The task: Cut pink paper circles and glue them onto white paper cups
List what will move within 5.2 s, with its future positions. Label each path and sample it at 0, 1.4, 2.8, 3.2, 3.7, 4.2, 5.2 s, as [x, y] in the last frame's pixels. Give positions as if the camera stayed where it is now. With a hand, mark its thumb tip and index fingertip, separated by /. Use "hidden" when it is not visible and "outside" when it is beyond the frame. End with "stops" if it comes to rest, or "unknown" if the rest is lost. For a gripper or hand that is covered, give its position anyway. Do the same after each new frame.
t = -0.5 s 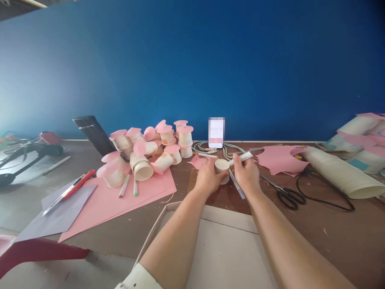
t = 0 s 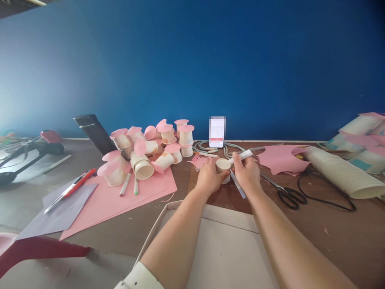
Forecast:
left hand: [228, 172]/[221, 159] [234, 177]/[220, 156] [233, 178]/[223, 160] [228, 177]/[221, 159] [235, 179]/[220, 159] [233, 179]/[220, 156] [230, 177]/[221, 159]

